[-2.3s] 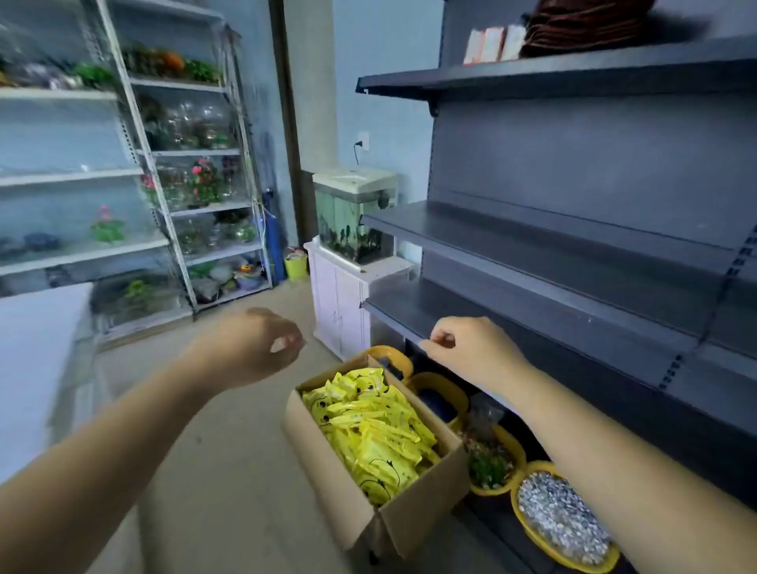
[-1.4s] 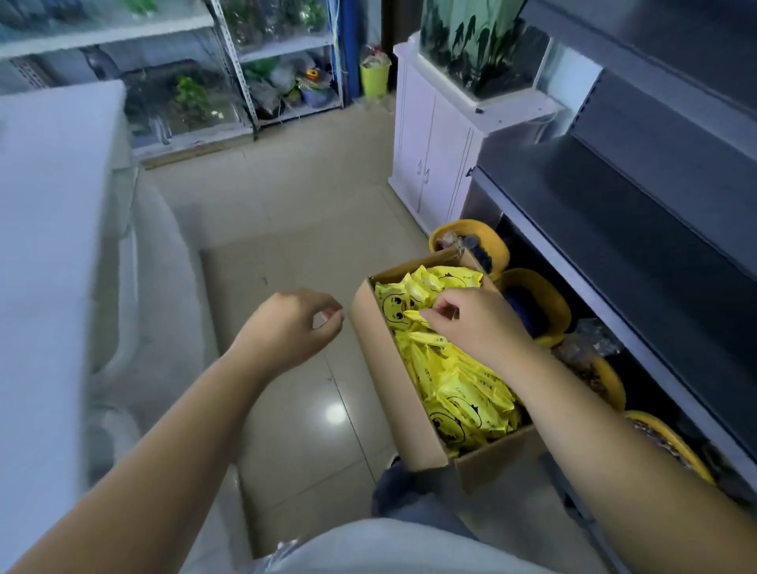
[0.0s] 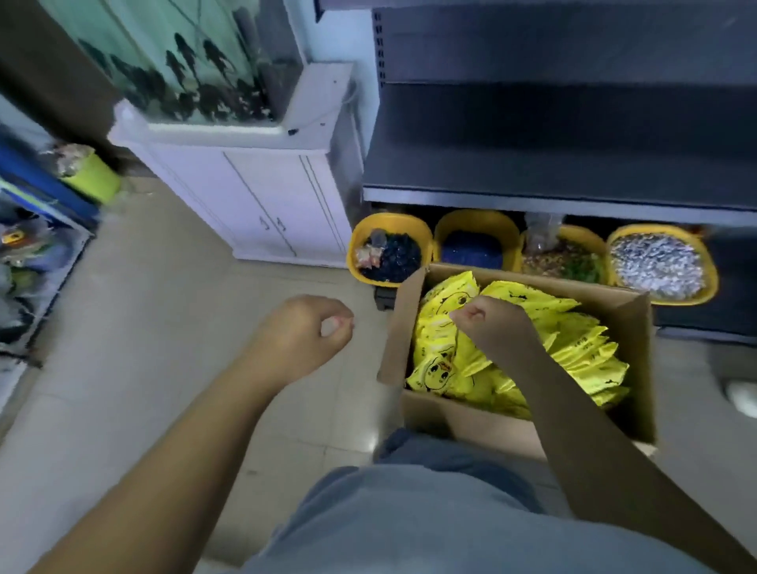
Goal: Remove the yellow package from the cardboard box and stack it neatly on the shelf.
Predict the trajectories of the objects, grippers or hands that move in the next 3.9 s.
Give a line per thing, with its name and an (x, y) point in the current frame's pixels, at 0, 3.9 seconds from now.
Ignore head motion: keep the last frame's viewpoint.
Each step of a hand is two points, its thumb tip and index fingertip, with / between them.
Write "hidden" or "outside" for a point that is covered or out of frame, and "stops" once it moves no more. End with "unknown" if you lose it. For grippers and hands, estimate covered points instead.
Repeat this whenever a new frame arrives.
left hand: (349, 319)/(350, 322) (394, 132)/(390, 131)
right hand: (450, 307)/(459, 319) (475, 160)/(475, 178)

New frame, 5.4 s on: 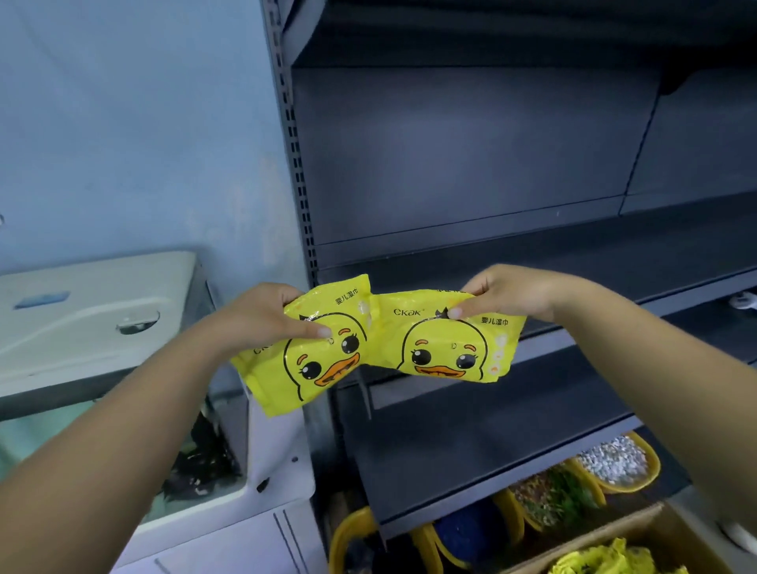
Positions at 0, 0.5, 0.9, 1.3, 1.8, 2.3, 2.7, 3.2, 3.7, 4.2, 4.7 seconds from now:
yellow duck wipes pack: (310, 346) (354, 283) (352, 260) (348, 246) (346, 241) (339, 236) (330, 230) (347, 216) (347, 216) (347, 216) hidden
yellow duck wipes pack: (447, 336) (456, 282) (440, 272) (429, 266) (418, 262) (379, 248) (360, 246) (349, 248) (350, 243) (356, 238) (331, 263)
left hand: (333, 332)/(315, 326) (367, 278)/(353, 273) (363, 260)/(346, 254) (354, 245)/(339, 237) (345, 234)/(330, 212) (324, 239)/(323, 252) (303, 241)/(309, 251) (316, 249)/(304, 250) (324, 249)/(328, 252) (319, 252)/(321, 254) (356, 366)/(361, 351)
right hand: (443, 312)/(447, 325) (446, 275)/(454, 283) (430, 262)/(438, 272) (424, 260)/(434, 267) (420, 259)/(429, 267) (378, 243)/(384, 248) (354, 233)/(359, 235) (352, 226)/(356, 218) (368, 258)/(378, 259) (378, 250)/(388, 247) (408, 356)/(418, 354)

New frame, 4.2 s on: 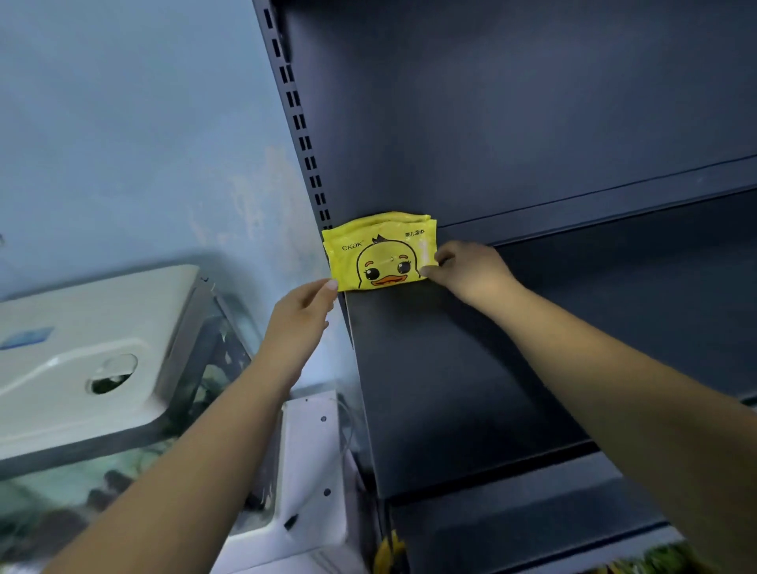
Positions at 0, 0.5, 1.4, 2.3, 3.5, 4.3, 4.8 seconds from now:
yellow duck wipes pack: (381, 256) (392, 236) stops
left hand: (330, 277)/(336, 276) (354, 527)/(370, 481) outside outside outside outside outside
right hand: (417, 265)/(433, 256) (447, 509)/(468, 491) outside outside outside outside outside

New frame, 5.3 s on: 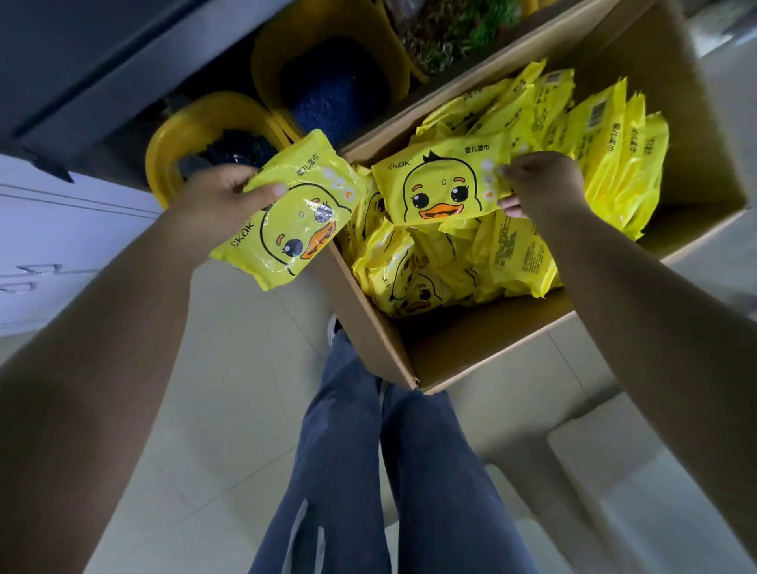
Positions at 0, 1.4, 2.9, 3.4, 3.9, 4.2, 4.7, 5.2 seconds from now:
yellow duck wipes pack: (292, 211) (105, 382) hidden hidden hidden hidden hidden hidden
yellow duck wipes pack: (441, 181) (448, 203) hidden hidden hidden hidden hidden hidden
left hand: (287, 178)/(286, 185) (80, 352)/(21, 390) unknown
right hand: (501, 162)/(504, 163) (446, 209)/(454, 150) unknown

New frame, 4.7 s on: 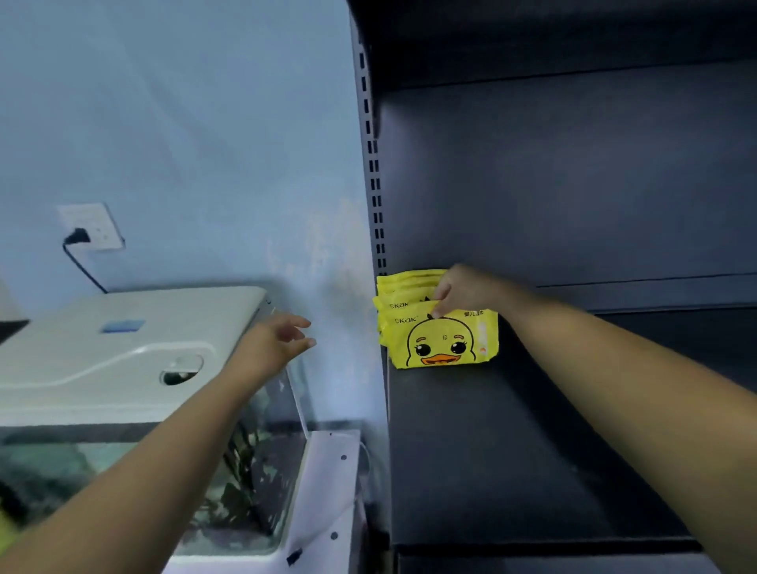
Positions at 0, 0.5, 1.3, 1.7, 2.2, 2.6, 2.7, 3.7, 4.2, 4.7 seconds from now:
yellow duck wipes pack: (441, 337) (430, 337) (425, 364) stops
left hand: (316, 340)/(311, 327) (308, 370)/(308, 352) outside outside outside outside outside outside outside outside
right hand: (428, 314)/(429, 302) (427, 308)/(430, 290) outside outside outside outside outside outside outside outside

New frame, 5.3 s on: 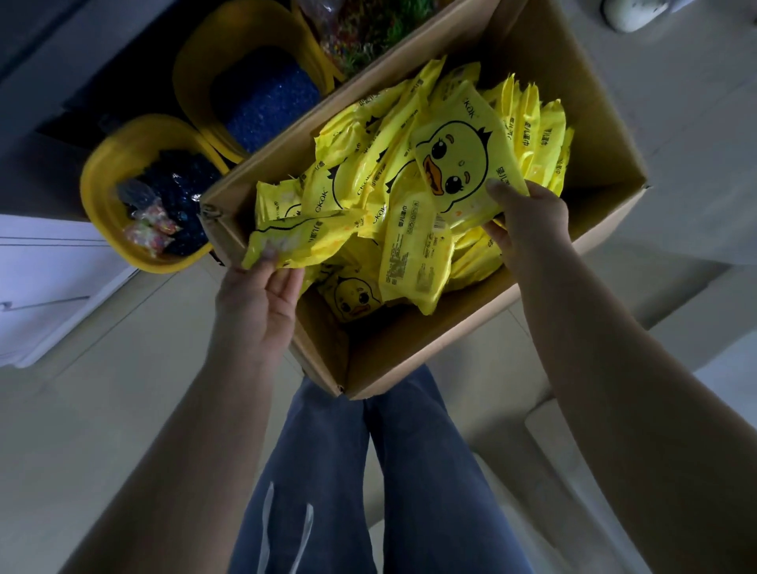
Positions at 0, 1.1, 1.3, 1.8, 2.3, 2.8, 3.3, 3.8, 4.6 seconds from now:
yellow duck wipes pack: (465, 157) (484, 171) (477, 172) (470, 172) (446, 216) outside hidden hidden hidden
yellow duck wipes pack: (303, 238) (395, 228) (387, 228) (361, 240) (283, 274) outside hidden hidden hidden
left hand: (273, 244)/(270, 227) (391, 204)/(395, 158) (393, 210)/(386, 168) (355, 238)/(333, 236) (237, 266)/(287, 256) outside unknown
right hand: (488, 181)/(502, 177) (502, 202)/(519, 175) (498, 200)/(522, 164) (492, 168)/(508, 159) (480, 242)/(511, 211) outside/(184, 535) unknown

